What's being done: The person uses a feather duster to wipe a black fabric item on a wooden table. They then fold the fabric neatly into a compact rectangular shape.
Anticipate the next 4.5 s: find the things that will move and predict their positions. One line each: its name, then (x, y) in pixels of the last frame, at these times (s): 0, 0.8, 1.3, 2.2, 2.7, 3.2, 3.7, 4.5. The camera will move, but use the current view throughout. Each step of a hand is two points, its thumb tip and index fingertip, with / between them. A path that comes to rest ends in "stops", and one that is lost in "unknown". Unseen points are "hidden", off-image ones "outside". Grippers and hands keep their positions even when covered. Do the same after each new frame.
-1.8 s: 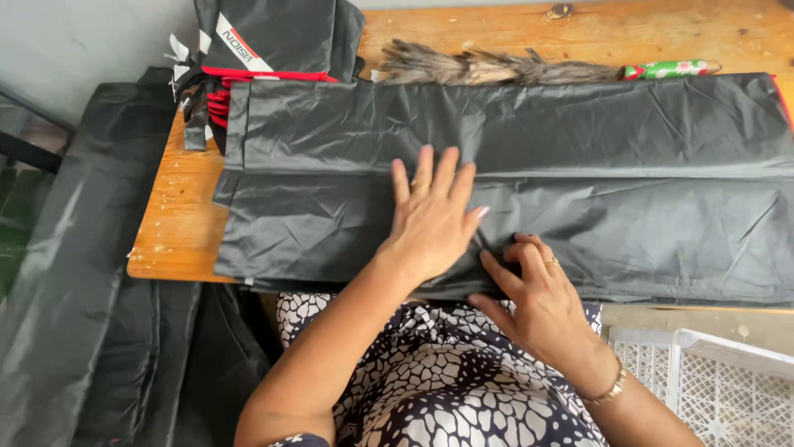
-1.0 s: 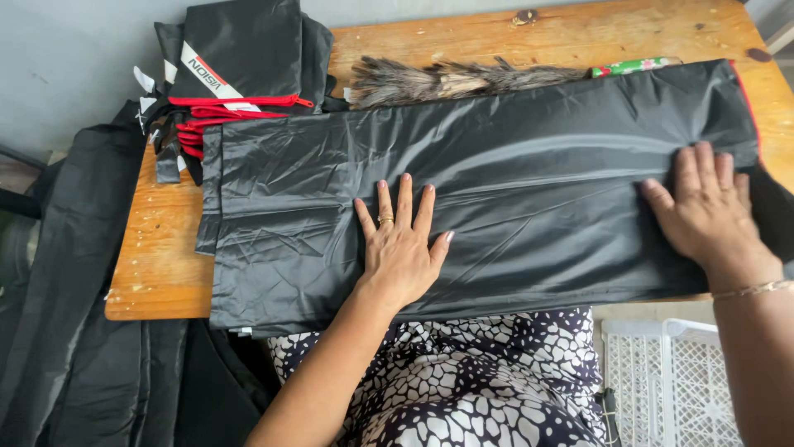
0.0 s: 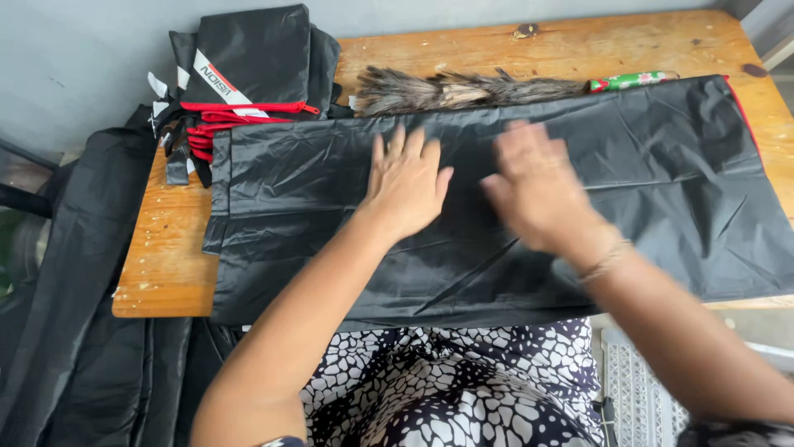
black fabric cover with red trim: (496, 209) (492, 210) (489, 210) (508, 204) (506, 204) (503, 243) (499, 249) (507, 248)
left hand: (451, 172)/(437, 144) (450, 174)/(437, 136) (458, 173)/(437, 175) (478, 261)/(469, 224) (480, 264)/(472, 220) (484, 262)/(477, 219) (489, 317)/(471, 307) (477, 230)/(460, 183)
right hand: (487, 185)/(504, 139) (494, 194)/(511, 142) (592, 147)/(607, 134) (513, 122)/(504, 104) (521, 116)/(524, 97) (587, 242)/(578, 220) (556, 277)/(530, 220) (470, 273)/(474, 213)

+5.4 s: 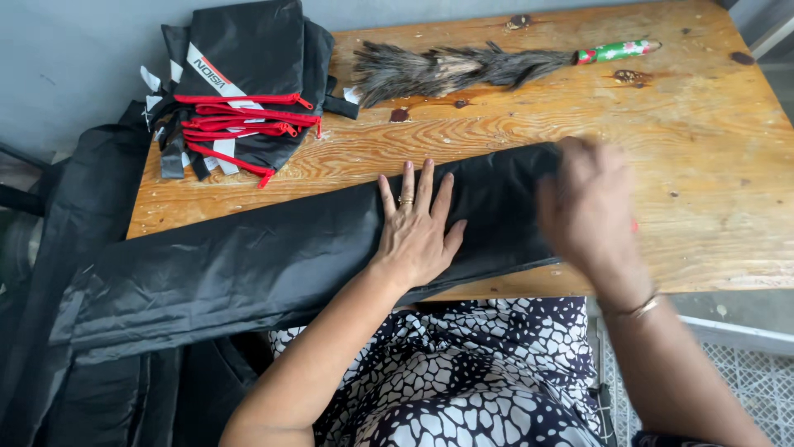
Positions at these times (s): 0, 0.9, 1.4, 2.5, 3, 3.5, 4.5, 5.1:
black fabric cover with red trim: (354, 248) (357, 243) (360, 241) (365, 237) (367, 240) (368, 240) (371, 238) (440, 222)
left hand: (464, 226)/(450, 177) (467, 227)/(467, 179) (466, 226)/(466, 178) (469, 229)/(471, 182) (471, 230)/(470, 182) (486, 251)/(473, 183) (483, 285)/(477, 205) (449, 271)/(462, 222)
right hand: (543, 182)/(562, 136) (584, 129)/(596, 143) (584, 113)/(588, 106) (586, 141)/(591, 137) (606, 149)/(596, 147) (475, 216)/(516, 165) (493, 249)/(522, 194) (523, 240)/(545, 192)

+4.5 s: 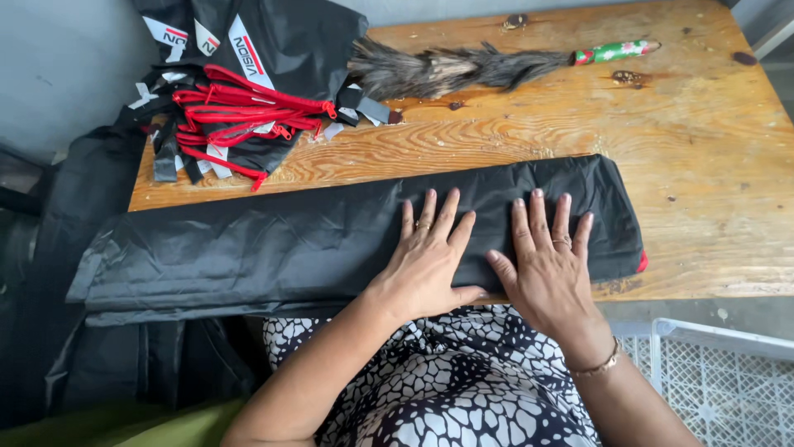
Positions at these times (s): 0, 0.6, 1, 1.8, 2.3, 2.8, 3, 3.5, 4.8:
black fabric cover with red trim: (366, 246) (435, 229) (518, 211) (514, 218) (515, 224) (514, 228) (516, 226) (508, 226) (525, 226)
left hand: (479, 293)/(472, 212) (444, 279)/(457, 230) (458, 263)/(463, 234) (445, 279)/(439, 204) (458, 223)/(446, 173) (456, 229)/(437, 176) (457, 228)/(438, 174) (453, 233)/(436, 181) (450, 227)/(434, 177)
right hand: (489, 257)/(518, 202) (519, 248)/(541, 199) (469, 255)/(470, 214) (486, 270)/(475, 253) (469, 285)/(474, 265) (561, 222)/(598, 170) (615, 194)/(680, 173) (561, 211)/(585, 161) (457, 271)/(471, 220)

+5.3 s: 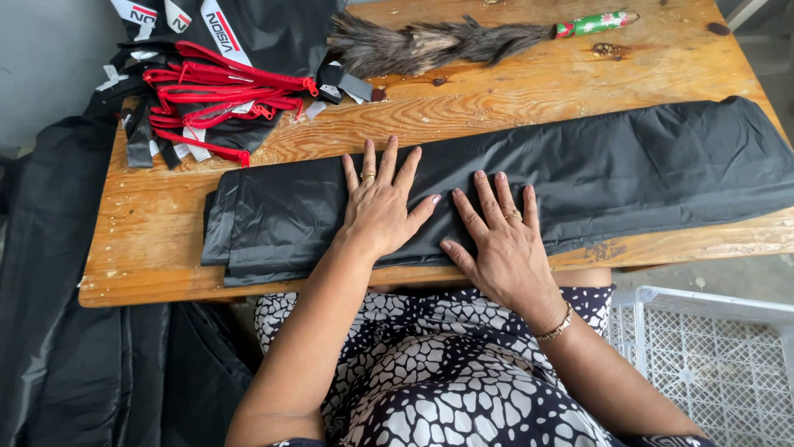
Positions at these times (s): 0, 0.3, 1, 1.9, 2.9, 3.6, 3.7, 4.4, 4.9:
black fabric cover with red trim: (502, 195) (499, 189) (502, 199) (493, 195) (470, 209) (531, 170) (528, 167) (535, 165) (496, 180)
left hand: (435, 200)/(416, 151) (438, 199)/(409, 145) (436, 208)/(426, 158) (441, 234)/(429, 176) (408, 251)/(389, 190) (439, 188)/(429, 138) (437, 182)/(427, 134) (424, 171)/(405, 130) (374, 205)/(367, 164)
right hand: (441, 246)/(454, 191) (441, 242)/(454, 189) (622, 156)/(683, 125) (477, 226)/(478, 174) (522, 225)/(532, 177) (459, 185)/(471, 128) (490, 172)/(505, 112) (472, 182)/(492, 127) (578, 167)/(628, 127)

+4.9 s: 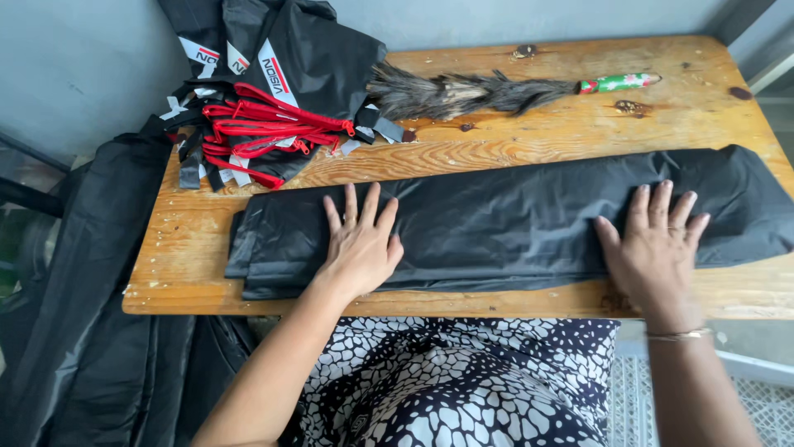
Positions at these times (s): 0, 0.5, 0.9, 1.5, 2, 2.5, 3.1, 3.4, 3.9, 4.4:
black fabric cover with red trim: (515, 226) (499, 233) (492, 235) (490, 233) (483, 239) (458, 235) (401, 241) (390, 242) (396, 243) (398, 240)
left hand: (397, 240)/(394, 201) (456, 241)/(451, 197) (455, 244)/(451, 198) (475, 246)/(474, 196) (515, 242)/(501, 195) (512, 264)/(511, 214) (528, 234)/(530, 187) (565, 218)/(556, 173) (570, 238)/(571, 183) (570, 238)/(571, 182)
right hand: (596, 221)/(646, 186) (570, 198)/(598, 157) (488, 249)/(500, 198) (475, 245)/(491, 195) (599, 207)/(631, 172) (631, 203)/(671, 172) (618, 152)/(607, 140) (588, 152)/(607, 179) (634, 147)/(650, 187) (613, 201)/(649, 237)

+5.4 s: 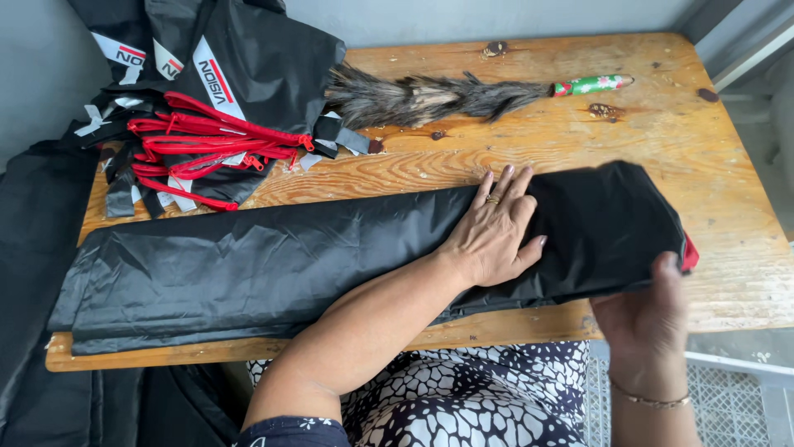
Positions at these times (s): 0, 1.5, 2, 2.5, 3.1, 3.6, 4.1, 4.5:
black fabric cover with red trim: (378, 261) (315, 270) (314, 267) (312, 270) (349, 265) (498, 244) (473, 246) (388, 262)
left hand: (542, 241)/(527, 213) (499, 178)/(474, 174) (467, 189)/(472, 175) (468, 193)/(474, 177) (495, 171)/(480, 157) (512, 274)/(501, 222) (551, 262)/(549, 214) (334, 171)/(388, 180)
right hand: (666, 254)/(633, 202) (522, 296)/(480, 248) (513, 265)/(513, 206) (439, 273)/(463, 212) (556, 274)/(572, 219) (756, 209)/(718, 197) (580, 248)/(579, 188) (462, 315)/(424, 252)

